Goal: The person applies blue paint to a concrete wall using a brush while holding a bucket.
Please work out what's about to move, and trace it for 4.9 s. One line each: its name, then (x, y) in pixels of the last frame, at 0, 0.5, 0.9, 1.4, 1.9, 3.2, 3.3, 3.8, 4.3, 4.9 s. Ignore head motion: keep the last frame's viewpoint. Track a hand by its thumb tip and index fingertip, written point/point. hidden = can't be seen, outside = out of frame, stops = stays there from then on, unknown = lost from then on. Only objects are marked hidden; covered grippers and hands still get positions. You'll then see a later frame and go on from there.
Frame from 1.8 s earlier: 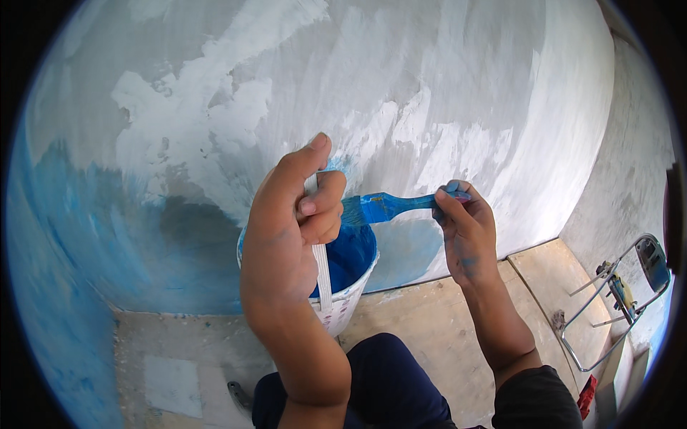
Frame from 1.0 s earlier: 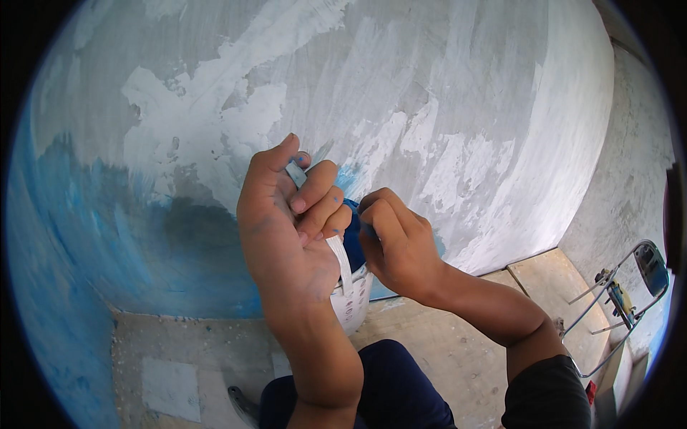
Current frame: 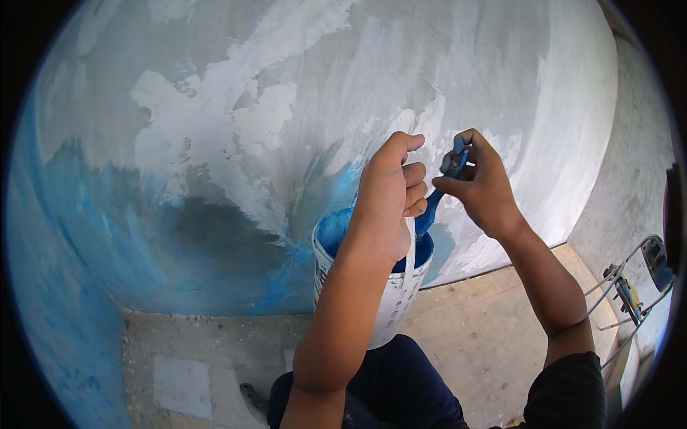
white bucket of blue paint: (381, 277) (377, 280) (381, 286) (348, 291) (281, 270) (175, 300) (178, 302) (152, 317) (161, 311) (166, 311)
blue paintbrush: (438, 191) (421, 194) (414, 205) (401, 199) (336, 151) (294, 231) (302, 243) (289, 210) (295, 143) (269, 141)
left hand: (417, 135)/(402, 160) (395, 129)/(387, 155) (380, 125)/(384, 153) (325, 123)/(329, 150) (208, 104)/(270, 116) (94, 175)/(108, 195) (83, 180)/(95, 202) (57, 201)/(69, 225) (68, 193)/(78, 216) (82, 179)/(90, 201)
right hand: (440, 178)/(453, 159) (422, 175)/(416, 159) (421, 186)/(416, 166) (407, 197)/(410, 188) (350, 175)/(343, 160) (315, 245)/(301, 233) (313, 250)/(301, 238) (302, 226)/(290, 214) (309, 165)/(296, 147) (289, 161)/(272, 144)

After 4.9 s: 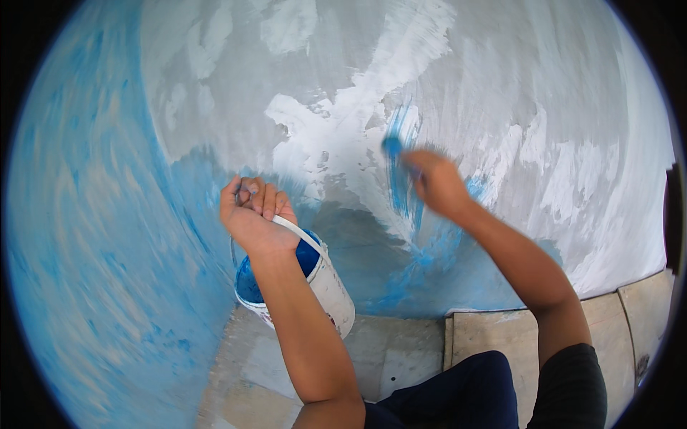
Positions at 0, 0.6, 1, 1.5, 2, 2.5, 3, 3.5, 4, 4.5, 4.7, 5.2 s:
white bucket of blue paint: (303, 284) (292, 287) (284, 291) (287, 292) (287, 293) (288, 293) (295, 291) (297, 292) (312, 286) (315, 289) (313, 289) (330, 288)
blue paintbrush: (401, 157) (391, 203) (414, 151) (426, 178) (431, 224) (431, 263) (419, 276) (408, 258) (391, 230) (384, 191) (404, 271) (429, 203)
left hand: (238, 177)/(248, 193) (244, 175)/(257, 193) (238, 179)/(251, 195) (238, 180)/(250, 195) (245, 178)/(255, 191) (247, 178)/(257, 192) (254, 177)/(263, 191) (251, 180)/(262, 190) (243, 182)/(253, 194) (247, 185)/(255, 197) (258, 182)/(265, 195) (285, 178)/(291, 190)
right hand: (419, 174)/(404, 159) (404, 217)/(392, 207) (428, 176)/(417, 159) (438, 201)/(429, 188) (445, 233)/(438, 222) (446, 270)/(438, 261) (436, 282)/(420, 275) (420, 273)/(409, 267) (406, 256)/(394, 245) (396, 214)/(382, 203) (408, 281)/(404, 276) (439, 232)/(427, 219)

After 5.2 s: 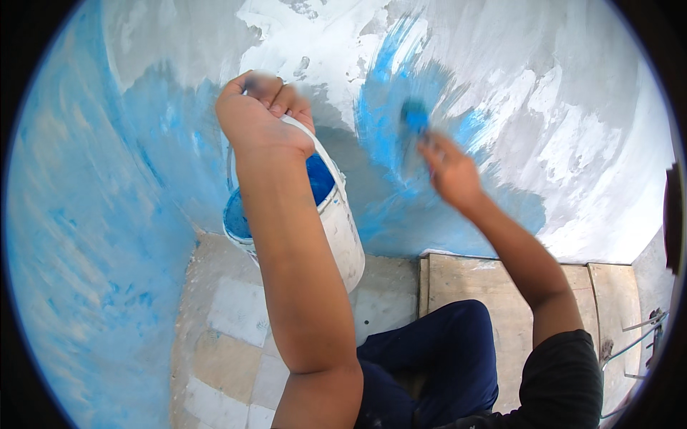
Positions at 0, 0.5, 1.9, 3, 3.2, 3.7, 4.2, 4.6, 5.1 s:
white bucket of blue paint: (306, 223) (344, 219) (370, 218) (363, 213) (366, 211) (373, 214) (347, 207) (334, 199) (368, 198)
blue paintbrush: (422, 129) (474, 80) (512, 122) (468, 183) (464, 186) (507, 118) (538, 53) (455, 141) (532, 41)
left hand: (251, 79)/(259, 91) (297, 70)/(304, 82) (329, 67)/(335, 81) (341, 74)/(346, 87) (342, 74)/(346, 89) (357, 71)/(362, 88) (347, 97)/(344, 127) (321, 93)/(314, 127) (360, 68)/(352, 111)
right hand: (430, 163)/(419, 147) (479, 96)/(477, 83) (517, 130)/(515, 119) (472, 203)/(466, 190) (472, 198)/(464, 188) (509, 143)/(506, 128) (544, 67)/(541, 54) (451, 170)/(442, 158) (537, 46)/(537, 38)

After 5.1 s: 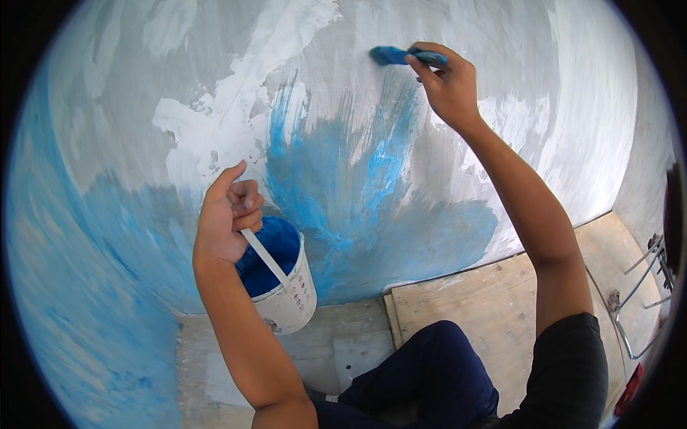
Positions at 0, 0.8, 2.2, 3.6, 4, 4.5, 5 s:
white bucket of blue paint: (275, 273) (282, 260) (331, 265) (435, 300) (425, 300) (421, 307) (422, 308)
blue paintbrush: (408, 57) (385, 61) (438, 103) (489, 270) (463, 277) (433, 293) (429, 297)
left hand: (240, 159)/(241, 203) (248, 132)/(257, 186) (334, 104)/(335, 142) (458, 260)/(447, 274) (437, 270)/(432, 282) (400, 293)/(394, 294) (402, 293)/(394, 292)
right hand: (414, 60)/(413, 51) (397, 78)/(389, 64) (451, 113)/(441, 103) (503, 265)/(501, 262) (473, 267)/(474, 262) (431, 294)/(432, 286) (429, 301)/(430, 293)

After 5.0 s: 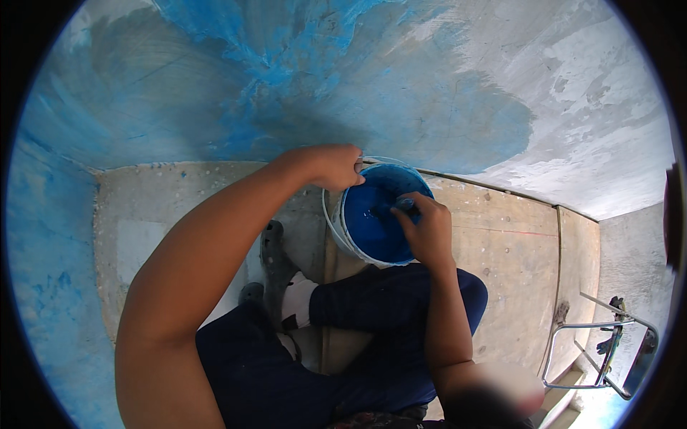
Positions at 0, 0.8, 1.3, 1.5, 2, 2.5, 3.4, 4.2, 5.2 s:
white bucket of blue paint: (384, 217) (382, 215) (383, 214) (378, 214) (378, 213) (378, 214) (376, 210) (288, 252) (381, 229)
blue paintbrush: (399, 205) (416, 194) (418, 197) (425, 197) (446, 207) (434, 210) (430, 198) (508, 101) (509, 108)
left hand: (361, 182)/(350, 175) (362, 183)/(351, 174) (362, 184)/(351, 174) (356, 181)/(345, 172) (354, 180)/(340, 173) (354, 180)/(342, 171) (346, 179)/(334, 176) (327, 141)/(303, 189) (441, 142)/(415, 154)
right hand: (398, 211)/(403, 201) (416, 200)/(423, 191) (418, 205)/(425, 192) (422, 203)/(433, 191) (444, 199)/(451, 194) (464, 195)/(466, 192) (461, 193)/(457, 193) (529, 128)/(522, 110) (511, 138)/(511, 113)

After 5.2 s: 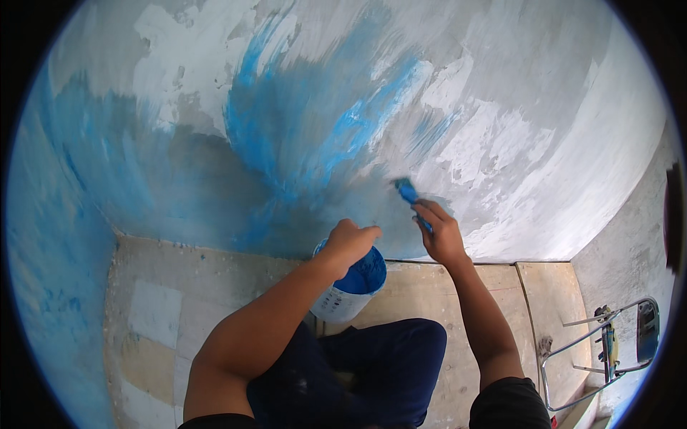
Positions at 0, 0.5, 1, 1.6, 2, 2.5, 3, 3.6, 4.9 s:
white bucket of blue paint: (350, 282) (354, 274) (359, 278) (353, 272) (342, 272) (336, 274) (334, 270) (335, 266) (332, 264)
blue paintbrush: (414, 203) (431, 205) (450, 189) (422, 205) (474, 169) (451, 182) (458, 166) (481, 165) (450, 158)
left hand: (376, 230)/(366, 240) (378, 231)/(367, 242) (378, 232)/(365, 244) (370, 227)/(359, 238) (361, 229)/(349, 241) (359, 230)/(346, 242) (354, 227)/(341, 238) (350, 219)/(340, 233) (341, 217)/(331, 229)
right hand: (420, 219)/(414, 205) (433, 224)/(431, 214) (447, 215)/(448, 203) (421, 228)/(420, 217) (475, 187)/(477, 178) (450, 201)/(449, 191) (462, 185)/(462, 175) (480, 185)/(482, 173) (445, 179)/(448, 167)

